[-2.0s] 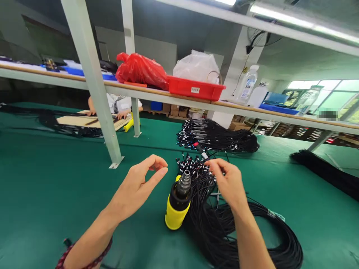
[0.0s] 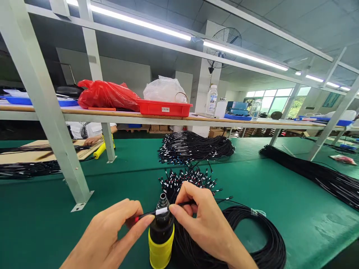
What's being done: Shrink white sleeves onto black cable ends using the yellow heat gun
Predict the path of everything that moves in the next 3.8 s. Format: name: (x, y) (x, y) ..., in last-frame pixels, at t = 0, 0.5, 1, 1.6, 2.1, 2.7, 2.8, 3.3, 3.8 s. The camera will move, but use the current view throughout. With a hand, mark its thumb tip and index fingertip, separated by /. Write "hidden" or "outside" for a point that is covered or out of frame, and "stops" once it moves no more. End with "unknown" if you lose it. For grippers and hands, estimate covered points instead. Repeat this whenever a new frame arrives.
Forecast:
black cable with white sleeve: (162, 211) (162, 196) (163, 195) (164, 194) (162, 194) stops
left hand: (154, 217)/(139, 233) (150, 194)/(139, 216) (152, 192)/(140, 212) (153, 193)/(146, 207) (151, 190)/(143, 211) (150, 191)/(143, 211) (151, 192)/(144, 211) (148, 190)/(141, 211) (148, 191)/(140, 214)
right hand: (174, 207)/(181, 213) (171, 194)/(180, 199) (172, 192)/(179, 198) (173, 194)/(176, 199) (175, 194)/(174, 203) (175, 191)/(173, 200) (175, 192)/(173, 200) (174, 193)/(173, 205) (174, 193)/(174, 209)

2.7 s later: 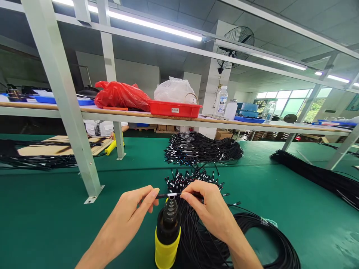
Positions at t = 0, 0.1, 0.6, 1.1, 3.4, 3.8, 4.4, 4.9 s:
black cable with white sleeve: hidden hidden hidden hidden (174, 255) (165, 223) (173, 199) (174, 196)
right hand: (184, 193)/(182, 202) (183, 194)/(182, 202) (182, 194)/(182, 206) (182, 194)/(182, 210) (178, 263)/(177, 254) (185, 216)/(188, 226) (181, 194)/(192, 203) (181, 191)/(192, 201)

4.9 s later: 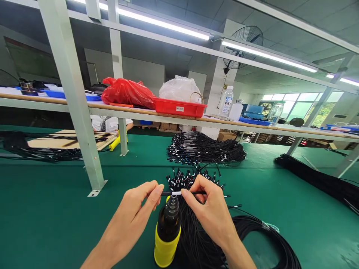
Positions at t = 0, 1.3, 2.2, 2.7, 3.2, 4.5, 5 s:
left hand: (164, 186)/(154, 209) (164, 189)/(159, 198) (164, 189)/(156, 204) (165, 189)/(159, 198) (164, 188)/(163, 193) (163, 191)/(157, 204) (165, 188)/(160, 196)
right hand: (184, 190)/(194, 200) (186, 189)/(187, 202) (188, 191)/(185, 202) (186, 195)/(184, 200) (188, 193)/(185, 201) (186, 191)/(187, 205) (186, 194)/(186, 204)

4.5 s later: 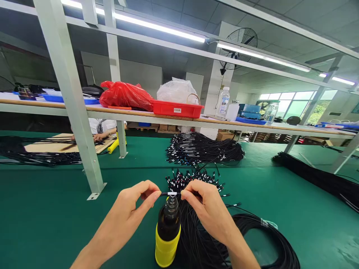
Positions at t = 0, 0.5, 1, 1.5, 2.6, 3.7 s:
left hand: (162, 191)/(156, 203) (164, 188)/(159, 196) (163, 188)/(155, 204) (163, 186)/(152, 206) (163, 189)/(159, 195) (162, 188)/(160, 198)

